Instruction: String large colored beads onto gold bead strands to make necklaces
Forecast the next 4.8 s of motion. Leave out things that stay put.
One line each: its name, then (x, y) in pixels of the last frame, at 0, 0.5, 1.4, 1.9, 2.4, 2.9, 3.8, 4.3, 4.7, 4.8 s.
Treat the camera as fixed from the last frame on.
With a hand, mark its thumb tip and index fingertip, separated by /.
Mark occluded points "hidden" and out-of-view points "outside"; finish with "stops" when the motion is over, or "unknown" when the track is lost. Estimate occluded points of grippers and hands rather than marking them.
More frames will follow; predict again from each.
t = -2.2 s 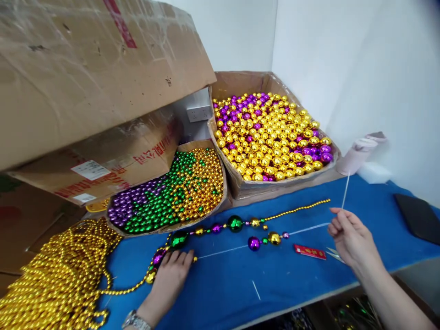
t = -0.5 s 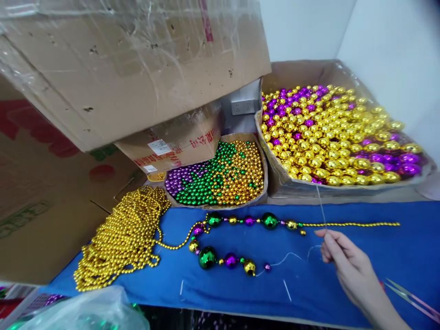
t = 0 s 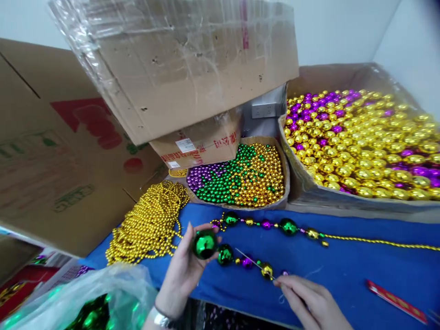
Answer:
beaded necklace on gold strand: (232, 237) (232, 237) (232, 237) (232, 237) (232, 237) (232, 237) (232, 237) (232, 237) (240, 235) (242, 234)
long threaded needle: (254, 263) (261, 265) (263, 244) (277, 234) (290, 224) (288, 225) (299, 239) (332, 238) (361, 257) outside
large green bead: (205, 245) (236, 236) (279, 259) (295, 250) (309, 242) (306, 243) (311, 250) (340, 264) (336, 276) hidden
small gold bead: hidden hidden hidden hidden (272, 181) (285, 201) (308, 241) (327, 256) (342, 268) (336, 264)
left hand: (194, 228)/(208, 227) (229, 229)/(236, 227) (261, 243)/(259, 227) (258, 189)/(257, 188) (267, 184)/(267, 182) (274, 201)/(278, 201) (301, 230)/(302, 234) (331, 249)/(334, 231) (341, 291)/(345, 271) (324, 283)/(334, 263)
right hand: (286, 295)/(276, 287) (293, 293)/(286, 300) (296, 280)/(294, 294) unknown

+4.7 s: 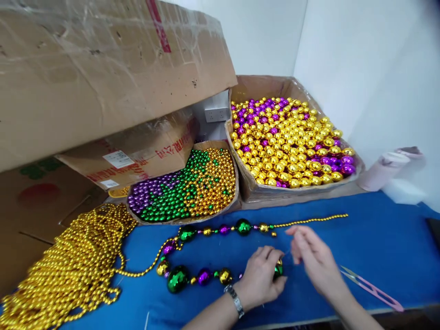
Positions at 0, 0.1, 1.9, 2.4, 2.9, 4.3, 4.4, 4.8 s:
beaded necklace on gold strand: (198, 252) (197, 253) (243, 225) stops
long threaded needle: (289, 249) (347, 198) hidden hidden hidden hidden (256, 252) (264, 251)
large green bead: (277, 270) hidden (235, 242) stops
small gold bead: (280, 262) (276, 259) hidden hidden (250, 252) stops
medium purple bead: hidden hidden hidden (281, 180) (265, 184) (241, 233) (240, 234) (256, 244)
left hand: (283, 281)/(285, 261) (271, 279)/(278, 256) (284, 180)/(284, 182) (280, 184)/(283, 180) (261, 182)/(264, 175) (238, 233)/(234, 218) (237, 234)/(233, 220) (225, 216)/(224, 204)
right hand: (289, 235)/(280, 236) (346, 220)/(336, 218) unknown

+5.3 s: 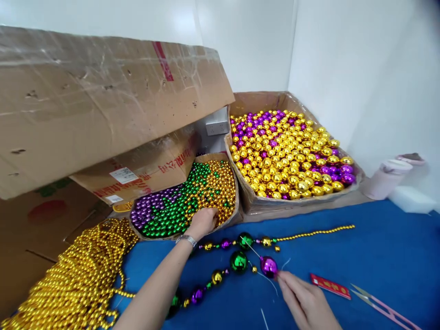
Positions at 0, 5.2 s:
left hand: (220, 218)/(218, 218) (150, 217)/(153, 219)

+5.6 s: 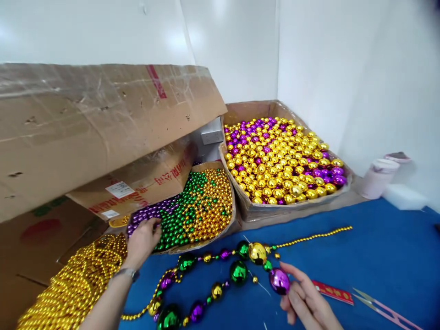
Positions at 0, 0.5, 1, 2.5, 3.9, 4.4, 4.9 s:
long threaded needle: (247, 241) (234, 251) (243, 255) (343, 218) hidden (289, 233) (234, 292)
large green bead: (238, 272) (238, 272) (238, 272) (229, 287) (210, 276) stops
medium purple bead: (279, 281) (269, 287) (275, 282) hidden (233, 281) stops
small green bead: (267, 266) (255, 273) (261, 272) (245, 289) stops
medium gold bead: (258, 254) (244, 262) (250, 263) (255, 288) stops
small purple bead: hidden (224, 244) hidden (265, 282) stops
left hand: (164, 227)/(166, 223) (222, 243)/(225, 235) (241, 256)/(240, 250) (270, 314)/(264, 288) unknown
right hand: (292, 285)/(281, 266) (282, 292)/(270, 272) (288, 289)/(277, 269) (336, 250)/(328, 242) unknown

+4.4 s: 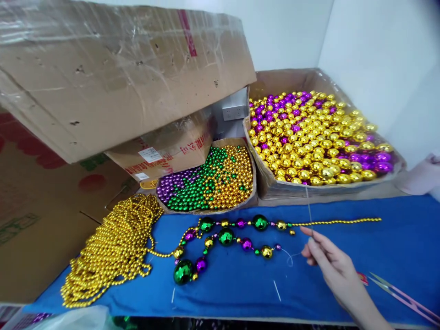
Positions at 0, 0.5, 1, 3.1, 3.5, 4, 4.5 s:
long threaded needle: (309, 210) (249, 249) (247, 258) (269, 226) (267, 222) (269, 227) (280, 241)
large green bead: hidden (102, 268) (217, 234) (280, 242) (280, 240) (282, 241) (288, 253)
small gold bead: hidden hidden hidden hidden (254, 208) (258, 214) (280, 244)
right hand: (311, 245)/(304, 230) (276, 285)/(264, 268) (277, 289)/(263, 280) (301, 262)/(290, 257) (303, 260)/(292, 259) (308, 263)/(294, 250) (305, 266)/(296, 261)

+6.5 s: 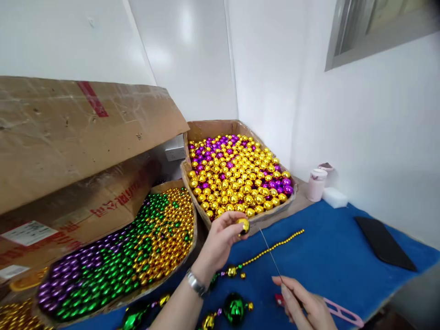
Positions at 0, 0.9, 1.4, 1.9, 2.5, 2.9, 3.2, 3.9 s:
long threaded needle: (270, 253) (230, 296) (233, 305) (233, 313) (238, 277) (220, 298) (224, 294) (244, 290)
medium gold bead: (243, 226) (201, 283) (208, 296) (212, 306) (253, 292) (239, 314) (243, 311) (254, 297)
small green bead: hidden hidden hidden hidden hidden (190, 275) (200, 277) (236, 286)
left hand: (244, 223)/(248, 217) (195, 276)/(206, 263) (211, 291)/(212, 281) (212, 301)/(214, 289) unknown
right hand: (282, 294)/(271, 283) (270, 325)/(253, 317) (264, 325)/(250, 317) outside/(244, 321) (271, 310)/(260, 303) (259, 329)/(248, 326) (262, 326)/(251, 323) (268, 307)/(259, 300)

